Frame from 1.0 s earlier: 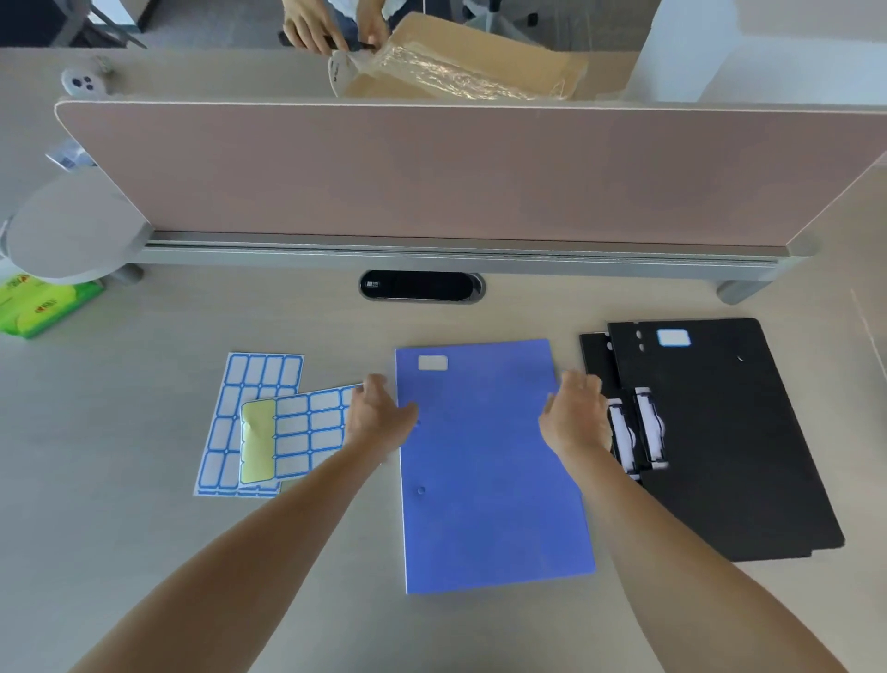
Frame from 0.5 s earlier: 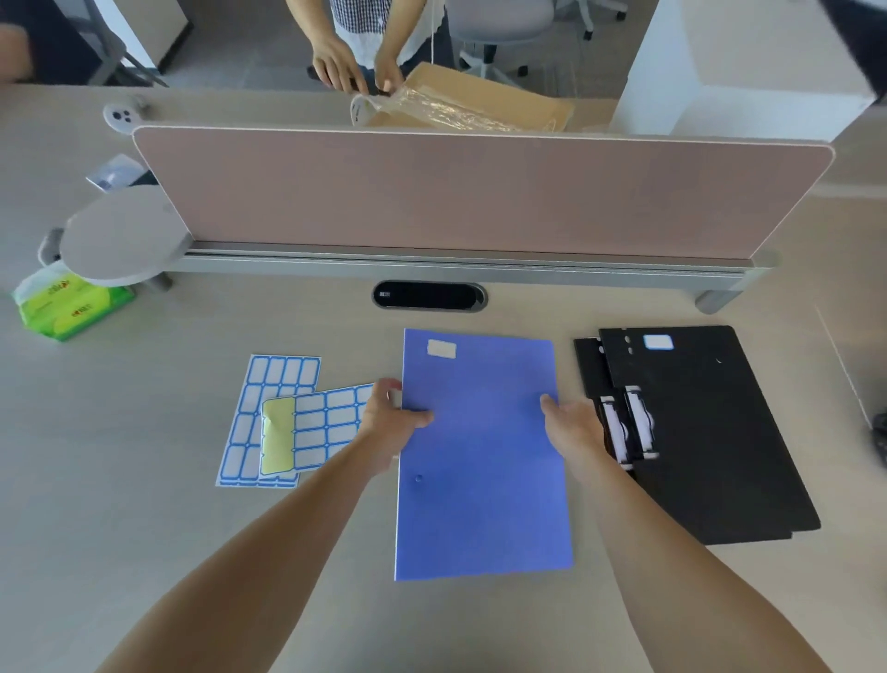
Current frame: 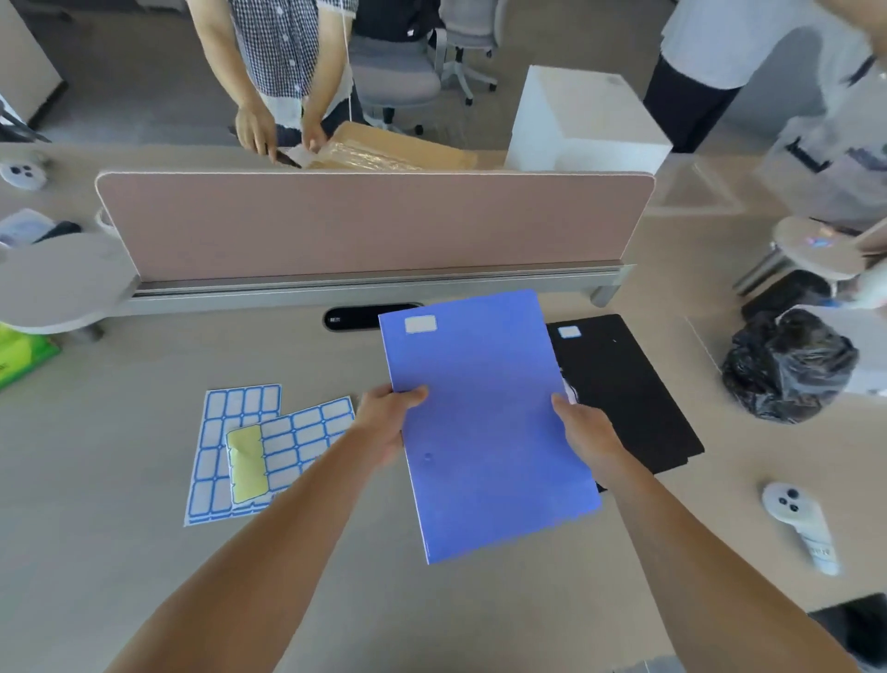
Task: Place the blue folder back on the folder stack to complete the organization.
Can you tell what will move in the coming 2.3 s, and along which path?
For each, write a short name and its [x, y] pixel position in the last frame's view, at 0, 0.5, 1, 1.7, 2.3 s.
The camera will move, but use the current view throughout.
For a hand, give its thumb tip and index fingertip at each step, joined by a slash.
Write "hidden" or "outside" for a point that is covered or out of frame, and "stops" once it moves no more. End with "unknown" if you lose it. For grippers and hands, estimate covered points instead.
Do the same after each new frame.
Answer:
blue folder: [484, 422] [615, 401] [617, 396] [597, 397] [596, 402]
left hand: [427, 396]/[429, 386] [571, 394]/[557, 377] [589, 389]/[580, 382] [582, 392]/[538, 366] [577, 407]/[534, 389]
right hand: [553, 396]/[567, 428] [669, 375]/[689, 394] [662, 372]/[665, 375] [640, 380]/[648, 392] [640, 385]/[650, 391]

